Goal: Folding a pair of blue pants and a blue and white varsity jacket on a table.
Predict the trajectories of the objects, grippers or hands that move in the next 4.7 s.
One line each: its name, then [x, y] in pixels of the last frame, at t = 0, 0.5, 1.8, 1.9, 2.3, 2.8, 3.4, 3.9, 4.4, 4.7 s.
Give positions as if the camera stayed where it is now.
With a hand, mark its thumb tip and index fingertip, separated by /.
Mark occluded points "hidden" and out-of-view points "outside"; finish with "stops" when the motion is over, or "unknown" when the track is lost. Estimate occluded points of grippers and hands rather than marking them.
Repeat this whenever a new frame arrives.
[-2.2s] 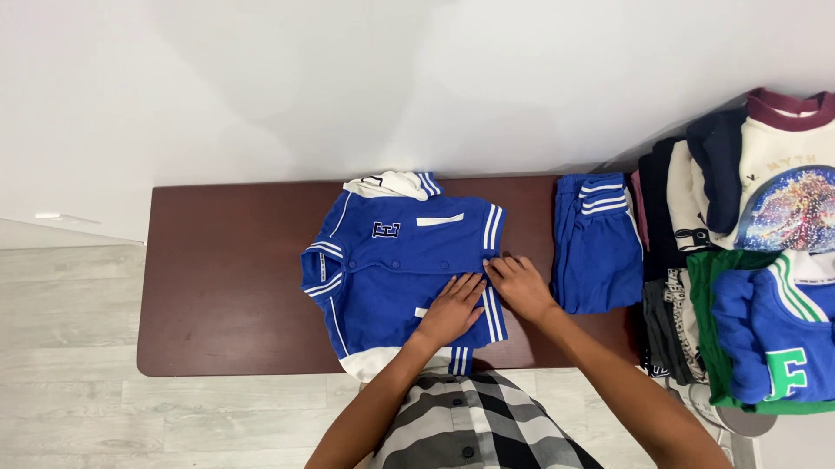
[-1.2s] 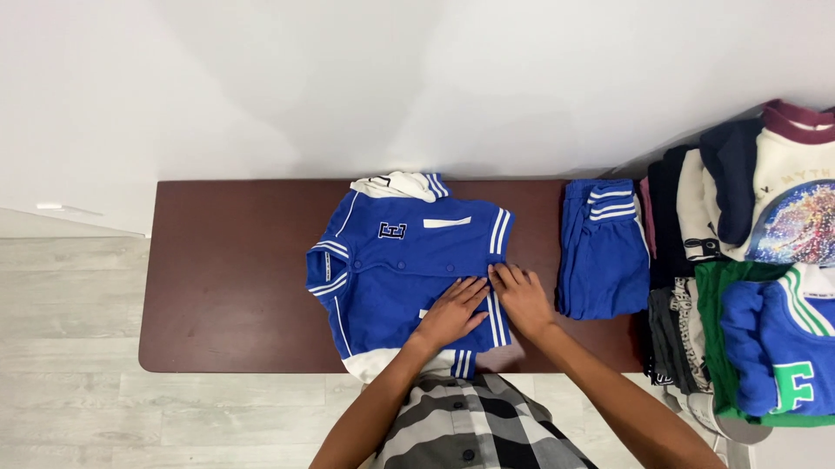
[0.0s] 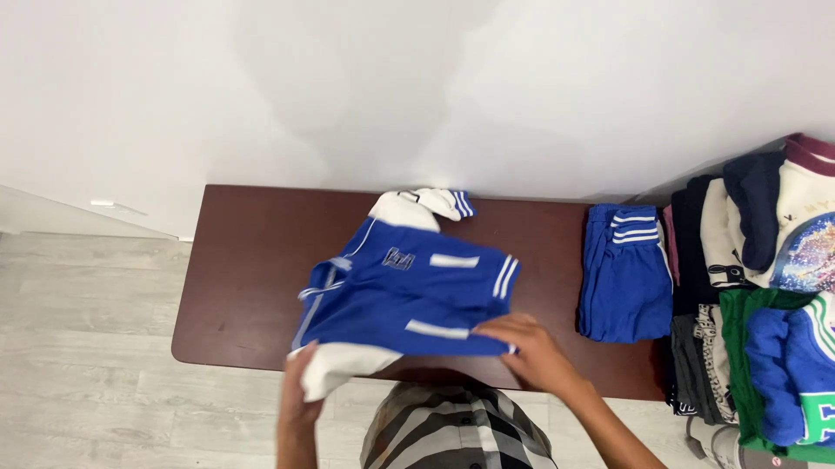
blue and white varsity jacket: [407, 289] [302, 439] [438, 279] stops
right hand: [487, 354]/[473, 335] [433, 438]/[426, 428] [519, 233]/[543, 214] [513, 255]/[537, 237] [513, 314]/[532, 292] [471, 320]/[475, 288] [476, 331]/[473, 304] [474, 344]/[468, 320] [508, 360]/[499, 339] [516, 349]/[508, 339]

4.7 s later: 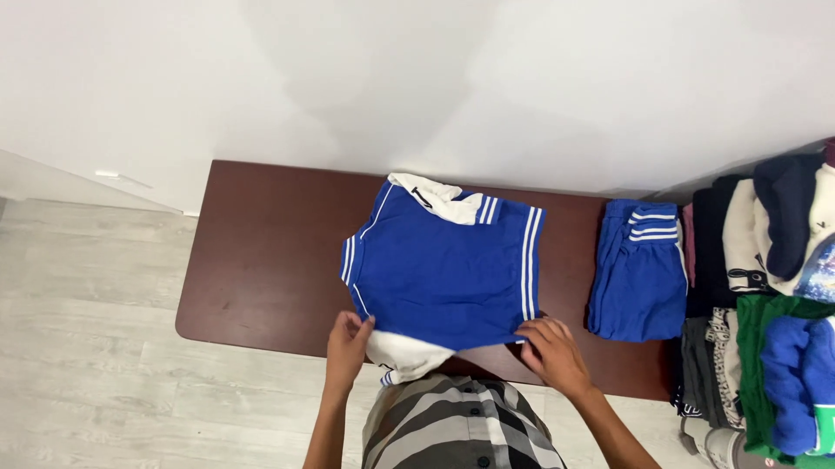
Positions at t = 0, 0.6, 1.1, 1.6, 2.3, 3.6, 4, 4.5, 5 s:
blue and white varsity jacket: [444, 274] [442, 258] [444, 257] [444, 259] [444, 260] [451, 253] [451, 253] [460, 278] [477, 289]
left hand: [372, 319]/[363, 329] [372, 257]/[376, 254] [382, 284]/[370, 281] [372, 282]/[363, 280] [375, 269]/[386, 284] [458, 300]/[462, 270] [458, 322]/[460, 292] [416, 210]/[416, 201] [404, 242]/[412, 241]
right hand: [524, 345]/[516, 335] [520, 285]/[524, 271] [532, 296]/[532, 300] [530, 299]/[542, 299] [432, 364]/[441, 354] [478, 309]/[483, 278] [489, 334]/[495, 305] [524, 244]/[524, 226] [543, 274]/[540, 261]

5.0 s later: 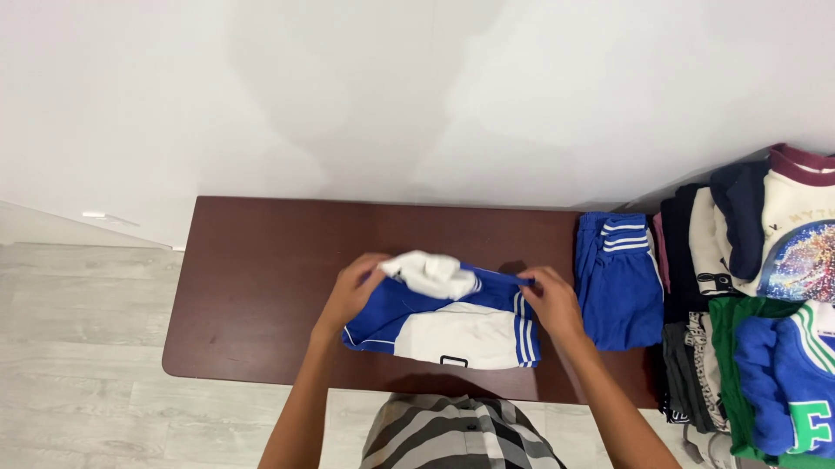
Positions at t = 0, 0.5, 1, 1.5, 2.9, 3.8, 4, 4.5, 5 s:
left hand: [385, 266]/[392, 265] [379, 326]/[385, 310] [386, 288]/[381, 290] [381, 270]/[384, 270] [385, 272]/[365, 263] [413, 290]/[419, 297] [416, 294]/[423, 296] [436, 302]/[432, 299] [433, 290]/[417, 284]
right hand: [524, 288]/[520, 276] [513, 319]/[510, 305] [455, 311]/[454, 305] [442, 351]/[435, 338] [499, 313]/[494, 287] [429, 373]/[430, 372] [482, 332]/[467, 329] [492, 308]/[494, 311] [491, 330]/[509, 301]

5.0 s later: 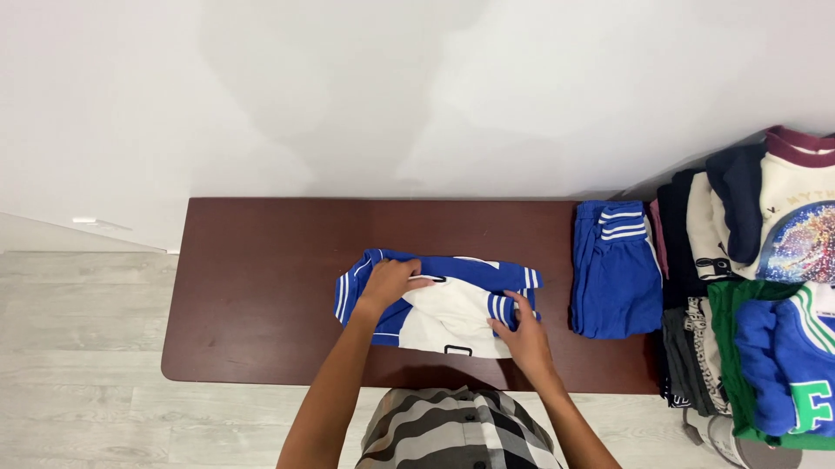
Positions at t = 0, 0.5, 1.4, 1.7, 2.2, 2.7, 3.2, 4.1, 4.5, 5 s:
blue and white varsity jacket: [438, 304] [457, 304] stops
folded blue pants: [617, 270] [617, 270] [612, 267] [634, 288] [446, 307] [394, 303] stops
left hand: [432, 284]/[415, 279] [405, 280]/[400, 254] [438, 326]/[435, 299] [468, 323]/[464, 295] [431, 316]/[423, 297] [392, 311]/[369, 277] [383, 308]/[353, 268] [410, 295]/[406, 264] [347, 286]/[324, 273] [387, 291]/[374, 277]
right hand: [490, 322]/[507, 292] [475, 334]/[477, 303] [616, 258]/[628, 238] [647, 284]/[646, 269] [457, 308]/[460, 282] [397, 274]/[407, 262] [400, 283]/[411, 258] [425, 284]/[441, 259] [417, 297]/[436, 268] [408, 291]/[425, 270]

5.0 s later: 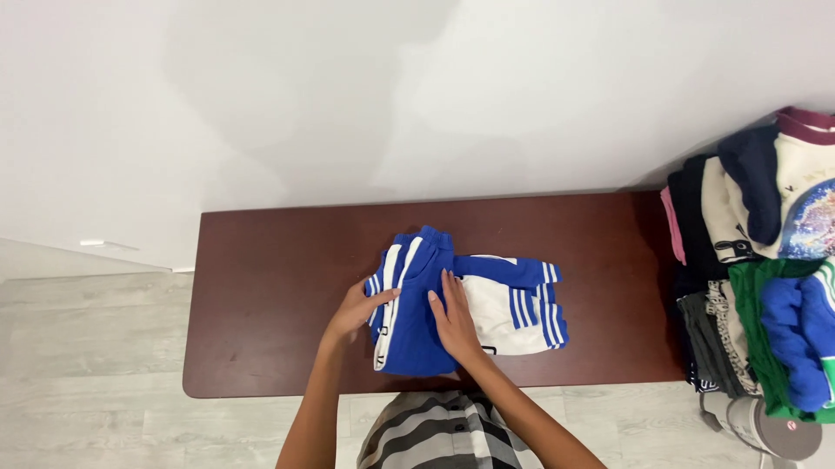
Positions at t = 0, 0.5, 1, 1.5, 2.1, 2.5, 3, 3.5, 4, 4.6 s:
blue and white varsity jacket: [485, 306] [514, 312] [519, 303] [517, 312] [528, 303] [502, 297] [478, 286] [478, 286] [478, 286] [472, 289]
folded blue pants: [415, 304] [500, 312] hidden hidden hidden hidden hidden hidden hidden hidden
left hand: [411, 293]/[395, 280] [514, 306]/[498, 273] [552, 303]/[558, 275] [555, 311]/[560, 275] [538, 273]/[533, 227] [480, 274]/[454, 234] [457, 280]/[439, 249] [474, 269]/[467, 242] [473, 271]/[465, 240] [430, 296]/[401, 272]
right hand: [432, 291]/[444, 271] [507, 269]/[498, 279] [547, 280]/[540, 286] [557, 282]/[550, 281] [557, 322]/[572, 306] [530, 284]/[539, 256] [491, 267]/[496, 232] [477, 281]/[479, 250] [478, 282]/[482, 251] [515, 305]/[533, 278]

